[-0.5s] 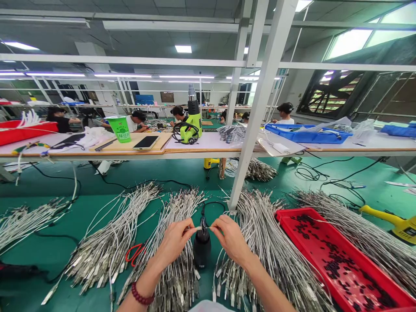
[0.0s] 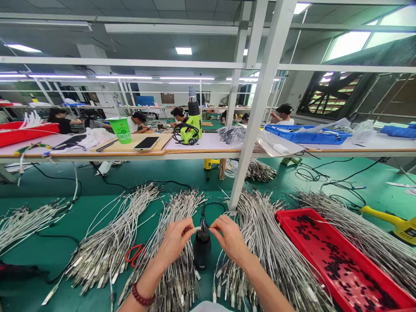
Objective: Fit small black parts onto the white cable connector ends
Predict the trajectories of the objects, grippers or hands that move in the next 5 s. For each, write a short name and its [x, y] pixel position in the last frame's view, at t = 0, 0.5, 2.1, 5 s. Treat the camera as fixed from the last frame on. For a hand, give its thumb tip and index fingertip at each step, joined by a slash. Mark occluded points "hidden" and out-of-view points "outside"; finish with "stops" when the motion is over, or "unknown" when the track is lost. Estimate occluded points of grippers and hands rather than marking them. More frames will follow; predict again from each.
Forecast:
white cable with connector: [196, 229] [196, 229] [165, 244] hidden
short red and black wire lead: [208, 228] [209, 229] [224, 216] hidden
left hand: [195, 228]/[191, 235] [196, 226]/[192, 239] [172, 229]/[172, 240] unknown
right hand: [211, 227]/[212, 232] [213, 227]/[213, 233] [225, 226]/[221, 220] [241, 229]/[242, 229]

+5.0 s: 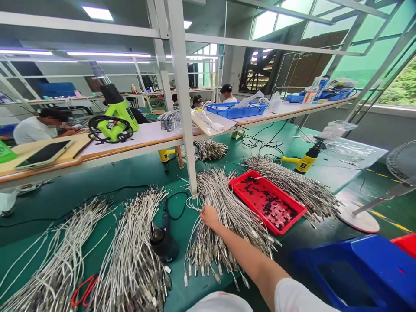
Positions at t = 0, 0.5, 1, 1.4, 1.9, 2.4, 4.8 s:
white cable with connector: hidden [205, 249] [209, 257] [215, 251] [224, 243] [228, 233] hidden
right hand: [199, 212]/[201, 211] [206, 232]/[209, 225] [223, 214]/[216, 220] [223, 223]/[224, 231] [227, 229]/[225, 232] [227, 216]/[228, 227] [247, 188]/[249, 187]

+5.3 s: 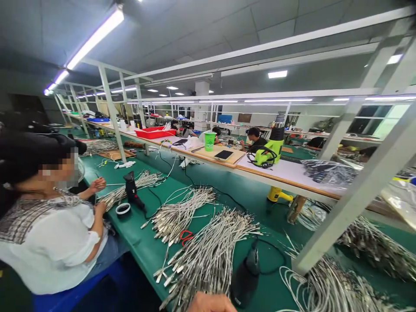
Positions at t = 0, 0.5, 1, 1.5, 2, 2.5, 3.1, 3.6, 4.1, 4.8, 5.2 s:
white cable with connector: hidden [193, 310] [194, 307] [209, 289] [215, 280] [216, 278] [218, 279] [217, 279] [220, 285] [225, 286] [227, 271]
short red and black wire lead: hidden [208, 302] [208, 293] [217, 288] [222, 278] [222, 276] [223, 275] [232, 277] [240, 279] [246, 285] [250, 278]
right hand: [279, 269]/[279, 254] [208, 304]/[211, 305] [211, 291]/[214, 287] [217, 287]/[221, 284] [223, 278]/[225, 276] [223, 274]/[225, 273] [222, 276]/[225, 277] [220, 278]/[222, 279] [244, 278]/[249, 277] [236, 282]/[241, 279] [253, 286]/[251, 273]

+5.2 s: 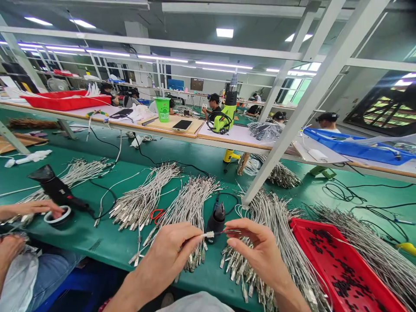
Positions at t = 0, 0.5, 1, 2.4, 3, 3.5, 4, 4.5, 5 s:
white cable with connector: [205, 235] [212, 220] [216, 217] [218, 205] stops
short red and black wire lead: [225, 231] [226, 222] [229, 218] [228, 207] stops
left hand: [203, 235]/[206, 246] [210, 217]/[212, 226] [214, 215]/[216, 224] [218, 204]/[217, 210] [218, 204]/[216, 210] [217, 202]/[214, 211] [218, 202]/[216, 209] [220, 204]/[214, 211] [219, 202]/[213, 212]
right hand: [228, 237]/[225, 227] [232, 223]/[227, 225] [234, 219]/[230, 221] [231, 207]/[229, 209] stops

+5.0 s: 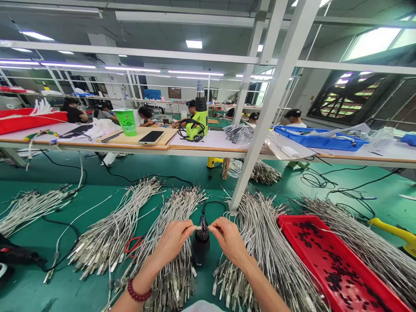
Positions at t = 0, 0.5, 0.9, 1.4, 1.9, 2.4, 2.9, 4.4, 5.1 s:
white cable with connector: [196, 228] [196, 227] [197, 231] [196, 233] [196, 249] [201, 279] [201, 293] [199, 296] [198, 303]
short red and black wire lead: [207, 227] [207, 227] [208, 230] [208, 231] [217, 242] [218, 261] [216, 269] [212, 271] [210, 277]
left hand: [196, 225]/[190, 239] [197, 227]/[193, 235] [196, 230]/[193, 242] [195, 229]/[195, 242] [195, 244]/[196, 266] [198, 270]/[208, 295] [204, 295]/outside [197, 293]/outside [205, 307]/outside
right hand: [211, 225]/[211, 233] [211, 226]/[211, 232] [213, 228]/[212, 233] [213, 230]/[210, 235] [212, 253]/[210, 228] [211, 269]/[209, 272] [208, 280]/[206, 284] [209, 285]/[202, 281] [209, 291]/[203, 289]

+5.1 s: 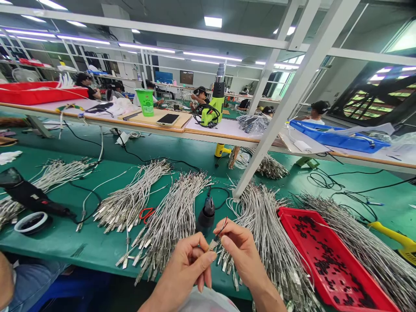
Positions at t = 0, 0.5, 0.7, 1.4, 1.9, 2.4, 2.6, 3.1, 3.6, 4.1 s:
white cable with connector: [211, 246] [213, 247] [211, 248] [209, 243] [208, 217] [212, 215] [213, 222] [206, 240] [203, 263] [197, 277]
short red and black wire lead: [222, 230] [226, 232] [226, 236] [222, 238] [220, 218] [228, 217] [221, 222] [215, 240] [212, 261] [218, 276]
left hand: [217, 249]/[208, 261] [215, 248]/[216, 264] [215, 250]/[214, 262] [208, 243]/[208, 256] [207, 215]/[201, 227] [210, 211]/[205, 223] [211, 219]/[206, 232] [204, 237]/[199, 252] [204, 261]/[197, 283] [198, 278]/[190, 299]
right hand: [222, 238]/[216, 237] [221, 239]/[217, 237] [220, 242]/[217, 233] [222, 236]/[219, 241] [224, 215]/[228, 226] [221, 220]/[218, 213] [222, 225]/[217, 224] [218, 242]/[215, 244] [212, 264]/[215, 274] [226, 281]/[220, 274]

